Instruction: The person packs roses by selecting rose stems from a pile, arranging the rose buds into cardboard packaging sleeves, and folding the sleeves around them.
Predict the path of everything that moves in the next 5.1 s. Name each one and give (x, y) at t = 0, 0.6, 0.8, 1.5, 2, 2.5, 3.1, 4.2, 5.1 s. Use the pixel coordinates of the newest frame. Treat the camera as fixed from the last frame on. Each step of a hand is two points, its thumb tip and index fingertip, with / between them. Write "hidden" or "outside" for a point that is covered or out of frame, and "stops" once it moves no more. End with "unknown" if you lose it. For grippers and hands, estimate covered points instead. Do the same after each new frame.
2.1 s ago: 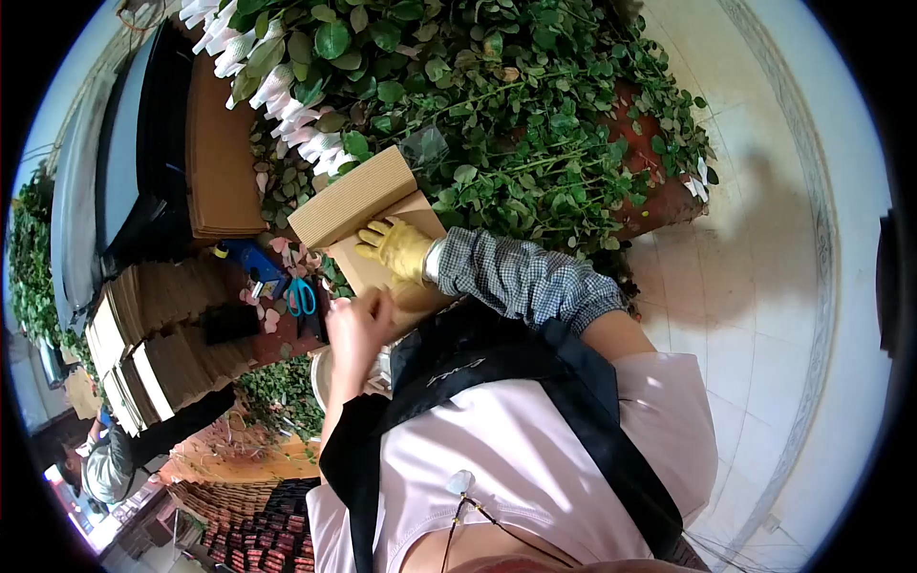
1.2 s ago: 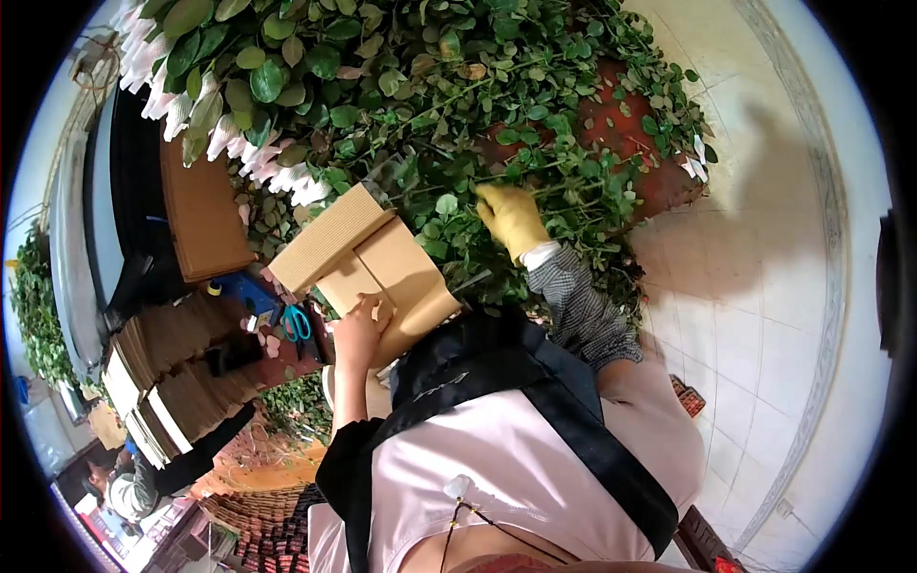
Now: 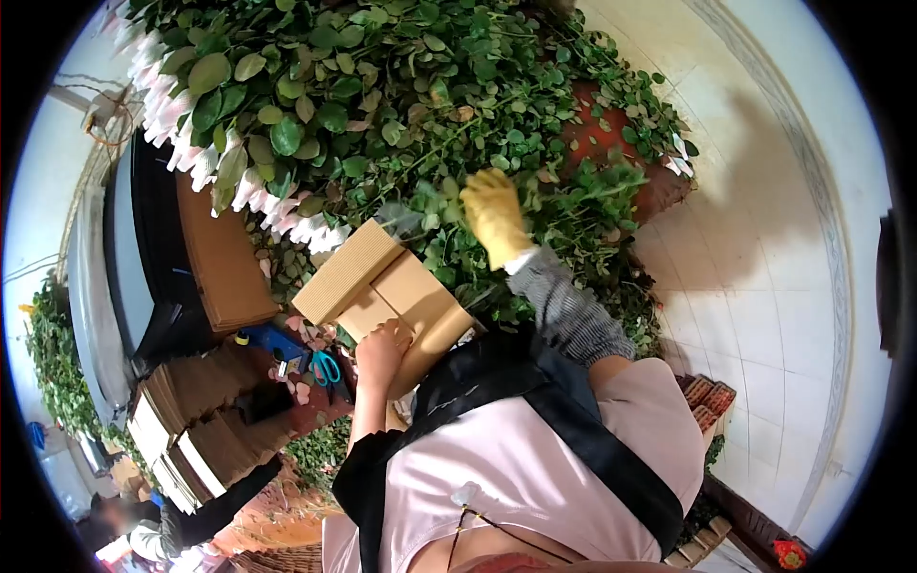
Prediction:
leafy rose stem with netted bud: hidden hidden hidden (456, 190) (454, 164) (431, 126) (470, 274) (477, 288) (473, 282)
leafy rose stem with netted bud: hidden hidden hidden hidden hidden hidden hidden (457, 195) (401, 139)
left hand: (409, 337)/(393, 327) (408, 331)/(394, 324) (408, 332)/(395, 323) (407, 334)/(394, 328) (407, 333)/(393, 327) (407, 333)/(393, 325) (370, 328)/(373, 316) (387, 339)/(379, 327) (392, 347)/(383, 336)
right hand: (469, 202)/(466, 198) (443, 147)/(434, 124) (455, 186)/(458, 188) (475, 199)/(472, 193) (484, 163)/(473, 150) (524, 74)/(505, 55) (543, 244)/(531, 230) (456, 194)/(456, 193) (438, 143)/(422, 121)

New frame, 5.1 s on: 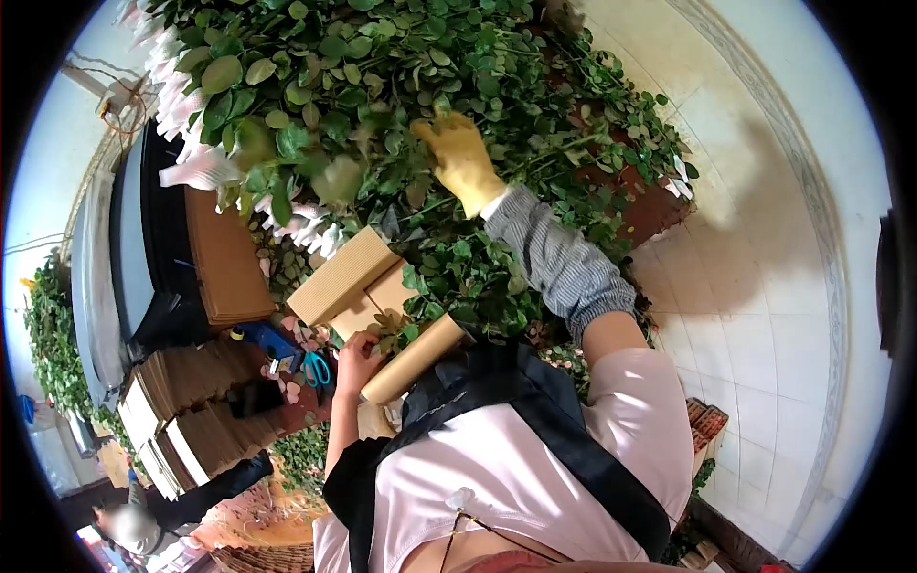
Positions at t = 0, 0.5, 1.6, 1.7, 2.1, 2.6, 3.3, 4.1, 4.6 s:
leafy rose stem with netted bud: (401, 150) (434, 278) (463, 289) (462, 290) (464, 290) (464, 286) (467, 278) (464, 282) hidden
leafy rose stem with netted bud: hidden hidden hidden hidden (454, 202) (471, 184) (474, 144) (465, 172) (459, 271)
left hand: (382, 352)/(374, 341) (381, 352)/(379, 339) (372, 357)/(371, 337) (369, 359)/(367, 336) (366, 350)/(352, 323) (377, 349)/(372, 329) stops
right hand: (437, 156)/(423, 133) (492, 230)/(481, 237) (426, 159)/(411, 139) (426, 184)/(426, 179) (456, 215)/(447, 199) (469, 214)/(464, 202) (489, 146)/(476, 122) (434, 180)/(422, 177) (430, 275)/(421, 273)

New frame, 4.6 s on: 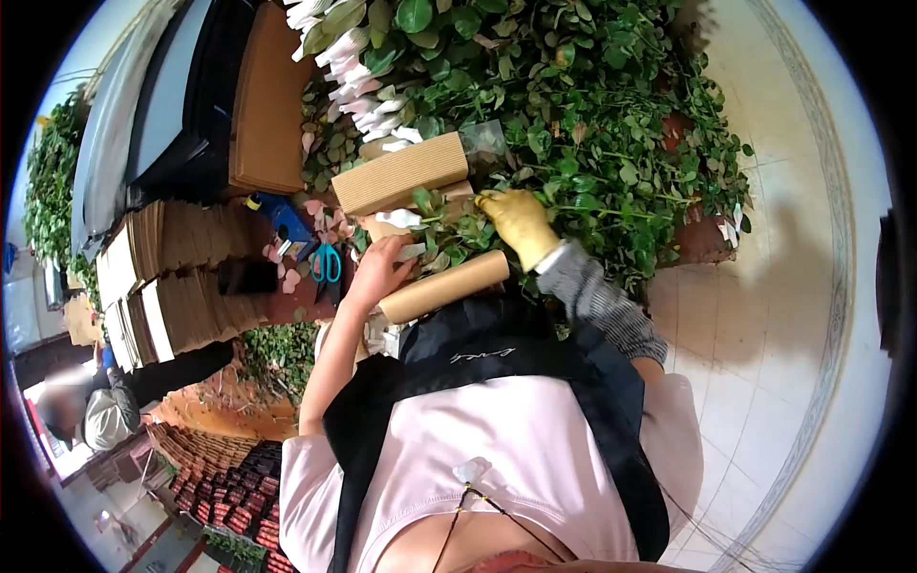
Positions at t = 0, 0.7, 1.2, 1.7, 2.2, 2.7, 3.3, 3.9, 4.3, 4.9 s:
leafy rose stem with netted bud: hidden hidden hidden (567, 101) (566, 98) (581, 95) (527, 220) (529, 219) hidden hidden
leafy rose stem with netted bud: hidden hidden hidden hidden hidden hidden hidden hidden (511, 89) (531, 72)
left hand: (411, 261)/(409, 242) (408, 261)/(397, 232) stops
right hand: (492, 208)/(483, 202) (525, 208)/(523, 201) (542, 158)/(548, 151) (578, 105)/(597, 77) (588, 125)/(588, 89) (711, 144)/(704, 123) (624, 234)/(616, 221) (576, 140)/(579, 113) (518, 95)/(516, 95) (519, 68)/(512, 67)

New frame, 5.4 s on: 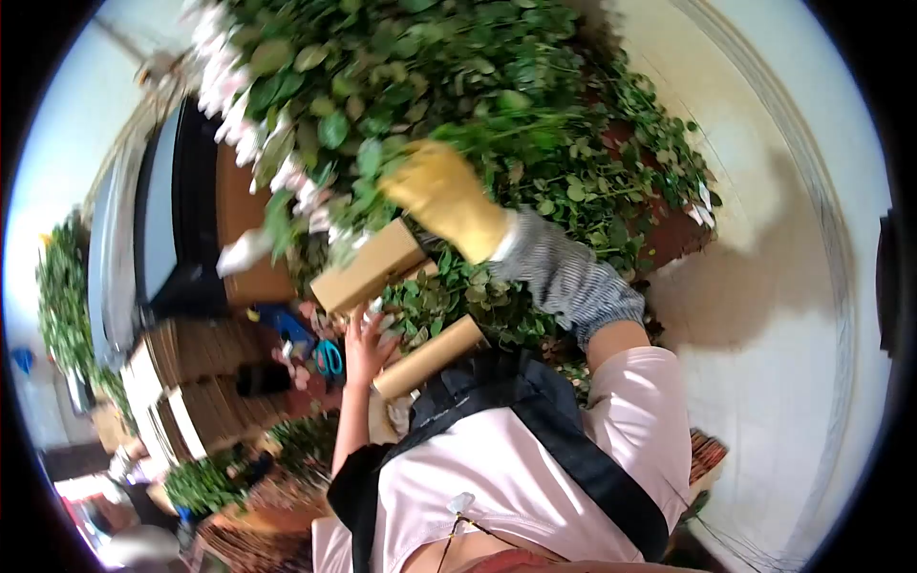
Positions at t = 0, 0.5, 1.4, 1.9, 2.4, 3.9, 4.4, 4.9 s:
leafy rose stem with netted bud: (408, 169) (472, 278) (460, 272) hidden hidden hidden hidden hidden
bunch of white bud nets: hidden (376, 319) (385, 325) (382, 322) (380, 318) (364, 349) (360, 400) (374, 424)
left hand: (396, 339)/(381, 315) (393, 338)/(377, 318) (387, 355)/(391, 360) (386, 347)/(382, 345) (364, 325)/(363, 335) (353, 350)/(354, 346) (334, 406)/(328, 410) (360, 344)/(365, 342)
right hand: (398, 186)/(392, 189) (459, 278)/(455, 272) (410, 339)/(417, 333) (397, 333)/(397, 326) (406, 317)/(410, 307) (403, 289)/(408, 286) (399, 293)/(403, 288) (409, 338)/(408, 321)

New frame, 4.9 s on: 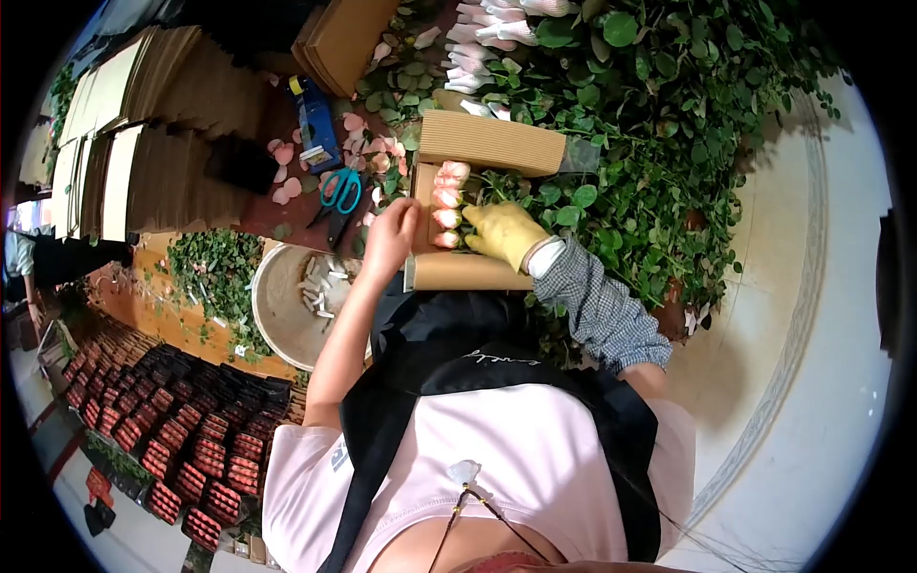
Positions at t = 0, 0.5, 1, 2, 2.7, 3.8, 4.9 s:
small cardboard divider: hidden hidden hidden hidden hidden (112, 180) (420, 212)
left hand: (413, 209)/(414, 208) (409, 218)/(413, 207) (457, 237)/(445, 230) (432, 190)/(420, 178) (440, 209)/(435, 204) (168, 153)/(151, 146) (412, 194)/(413, 205)
right hand: (468, 240)/(478, 223) (450, 248)/(464, 225) (464, 203)/(476, 193) (465, 192)/(463, 170) (479, 202)/(478, 181) (476, 222)/(468, 174) (469, 222)/(467, 174)

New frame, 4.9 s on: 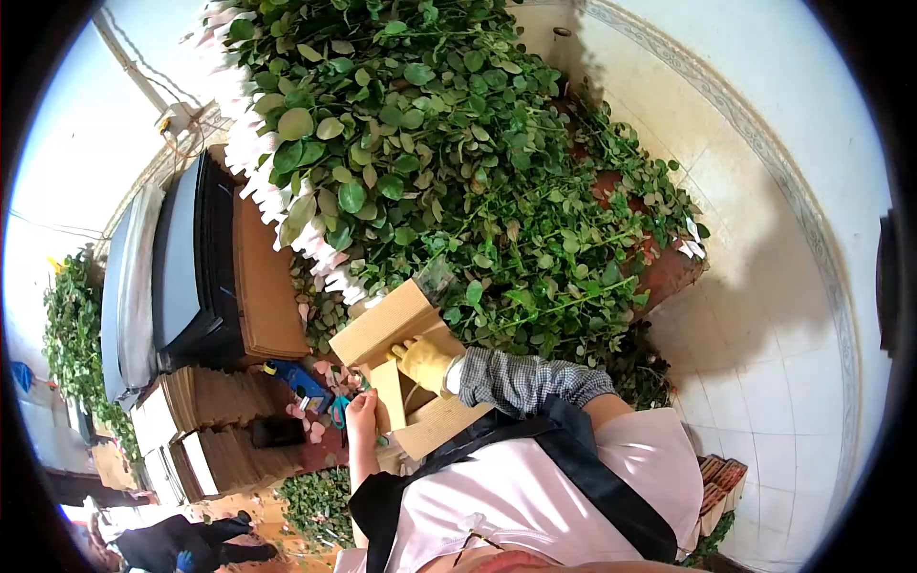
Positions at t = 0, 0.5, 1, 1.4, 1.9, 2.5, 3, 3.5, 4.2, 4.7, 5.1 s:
corrugated cardboard sleeve: (410, 367) (414, 367) (412, 365) (404, 350) (405, 350) (409, 354) (410, 346) (407, 356) (405, 345) stops
small cardboard divider: (387, 395) (397, 382) (393, 388) (393, 375) stops
small bunch of netted roses: hidden hidden hidden (380, 130) (385, 134) (430, 211) (406, 217) (495, 247) (510, 262) hidden hidden
leafy rose stem with netted bud: hidden hidden hidden hidden hidden hidden hidden (453, 204) (453, 204) (473, 208) (550, 124)
left hand: (371, 389)/(379, 395) (393, 388)/(391, 392) (421, 398)/(402, 390) (435, 408)/(414, 395) stops
right hand: (420, 378)/(392, 352) (409, 366)/(396, 348) (417, 378)/(392, 355) (378, 125)/(369, 112) (390, 133)/(392, 129) (418, 203)/(407, 196) (410, 209)/(390, 216) (506, 236)/(493, 234) (510, 268)/(513, 267) (467, 215)/(460, 211) (532, 152)/(537, 157)

